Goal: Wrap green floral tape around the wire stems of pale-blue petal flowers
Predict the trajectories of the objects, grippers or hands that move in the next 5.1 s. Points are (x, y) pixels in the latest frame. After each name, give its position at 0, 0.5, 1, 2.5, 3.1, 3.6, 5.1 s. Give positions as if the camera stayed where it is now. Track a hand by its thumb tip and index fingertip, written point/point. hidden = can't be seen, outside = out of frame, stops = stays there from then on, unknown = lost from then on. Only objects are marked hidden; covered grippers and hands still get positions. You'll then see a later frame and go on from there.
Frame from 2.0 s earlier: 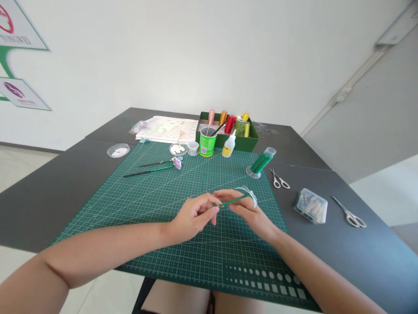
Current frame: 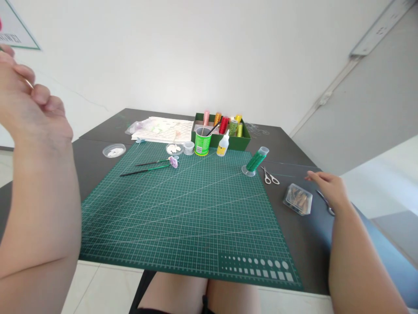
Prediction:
pale-blue petal flower on a green-wrapped stem: (163, 103) (217, 140) (236, 181) (244, 241) (221, 188) (212, 168) (247, 252)
right hand: (308, 174)/(309, 179) (277, 165)/(269, 162) (224, 205)/(209, 186) (245, 180)/(232, 171) (260, 189)/(243, 170) (255, 200)/(238, 170) (248, 174)/(239, 161)

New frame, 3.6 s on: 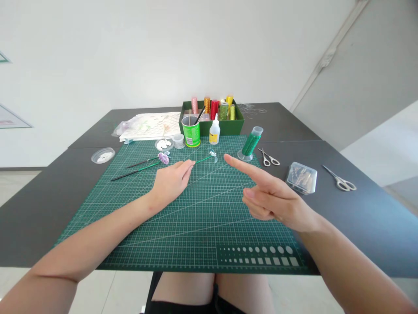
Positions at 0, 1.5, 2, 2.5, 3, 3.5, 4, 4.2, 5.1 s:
pale-blue petal flower on a green-wrapped stem: (203, 160) (242, 245) (225, 203) (217, 181) (217, 179) (216, 191) (219, 204) (219, 201) (216, 199)
left hand: (190, 167)/(193, 164) (216, 239)/(222, 238) (202, 204)/(208, 203) (205, 186)/(201, 186) (203, 183)/(200, 184) (201, 193)/(199, 193) (204, 201)/(201, 202) (204, 200)/(201, 201) (201, 198)/(199, 198)
right hand: (243, 190)/(222, 159) (240, 161)/(229, 147) (250, 154)/(244, 155) (244, 164)/(233, 177) (223, 185)/(224, 183) (232, 175)/(235, 184) (230, 178)/(233, 187) (234, 181)/(237, 191) (234, 203)/(235, 208)

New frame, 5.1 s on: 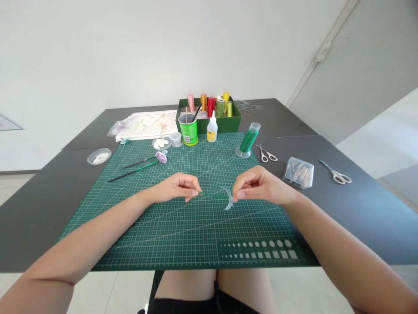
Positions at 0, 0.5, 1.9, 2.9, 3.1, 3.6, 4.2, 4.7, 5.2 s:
pale-blue petal flower on a green-wrapped stem: (216, 196) (214, 189) (213, 174) (218, 190) (219, 197) (221, 205) (216, 190) (217, 192) (221, 204)
left hand: (200, 195)/(198, 196) (201, 190)/(198, 192) (200, 179)/(198, 180) (203, 192)/(200, 194) (204, 198)/(201, 198) (204, 203)/(203, 204) (200, 192)/(197, 193) (200, 193)/(199, 195) (206, 204)/(203, 204)
right hand: (233, 199)/(234, 204) (231, 209)/(234, 212) (226, 173)/(224, 168) (230, 187)/(231, 189) (228, 181)/(233, 185) (232, 166)/(237, 168) (236, 190)/(227, 194) (241, 207)/(248, 218) (236, 195)/(225, 204)

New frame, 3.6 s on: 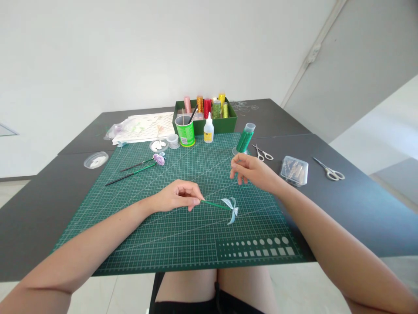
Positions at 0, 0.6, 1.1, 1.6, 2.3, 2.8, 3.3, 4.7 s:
pale-blue petal flower on a green-wrapped stem: (219, 205) (214, 190) (215, 192) (219, 204) (99, 101) (66, 125) (125, 133) (209, 168)
left hand: (202, 204)/(201, 205) (198, 193)/(195, 194) (198, 194)/(197, 195) (204, 204)/(202, 205) (109, 123)/(106, 122) (78, 140)/(74, 138) (125, 149)/(125, 148) (200, 177)/(200, 180)
right hand: (229, 166)/(234, 168) (233, 190)/(224, 194) (238, 205)/(246, 217) (233, 195)/(223, 204) (268, 136)/(270, 148) (290, 132)/(290, 142) unknown

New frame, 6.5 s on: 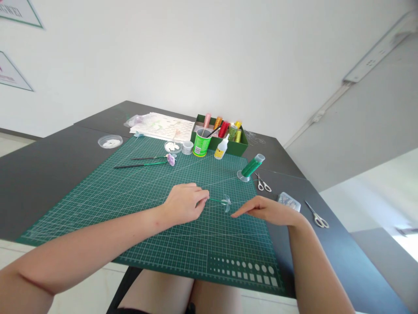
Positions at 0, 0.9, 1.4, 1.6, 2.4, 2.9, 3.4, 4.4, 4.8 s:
pale-blue petal flower on a green-wrapped stem: (217, 201) (233, 230) (238, 239) (240, 241) (217, 177) (210, 170) (217, 179) stops
left hand: (204, 198)/(203, 203) (219, 225)/(214, 226) (224, 232)/(218, 240) (225, 233)/(221, 242) (210, 191)/(209, 194) (206, 183)/(205, 183) (212, 193)/(211, 193) (212, 194)/(207, 194) (212, 195)/(207, 194)
right hand: (242, 213)/(231, 219) (228, 200)/(215, 201) (228, 204)/(213, 205) (229, 202)/(214, 202) (227, 200)/(216, 206) (241, 181)/(233, 180) (220, 190)/(212, 180) (212, 191)/(211, 194) (210, 189)/(209, 194)

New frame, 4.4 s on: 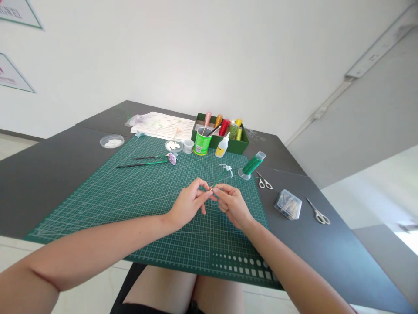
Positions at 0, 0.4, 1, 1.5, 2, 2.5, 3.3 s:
left hand: (213, 191)/(208, 192) (213, 193)/(208, 192) (217, 192)/(212, 195) (218, 194)/(216, 197) (216, 191)/(216, 198) (217, 191)/(213, 200) (204, 182)/(203, 187)
right hand: (212, 189)/(212, 192) (211, 187)/(210, 192) (212, 188)/(211, 191) (213, 187)/(213, 192) (214, 188)/(213, 194) (215, 189)/(215, 198) (227, 199)/(217, 199)

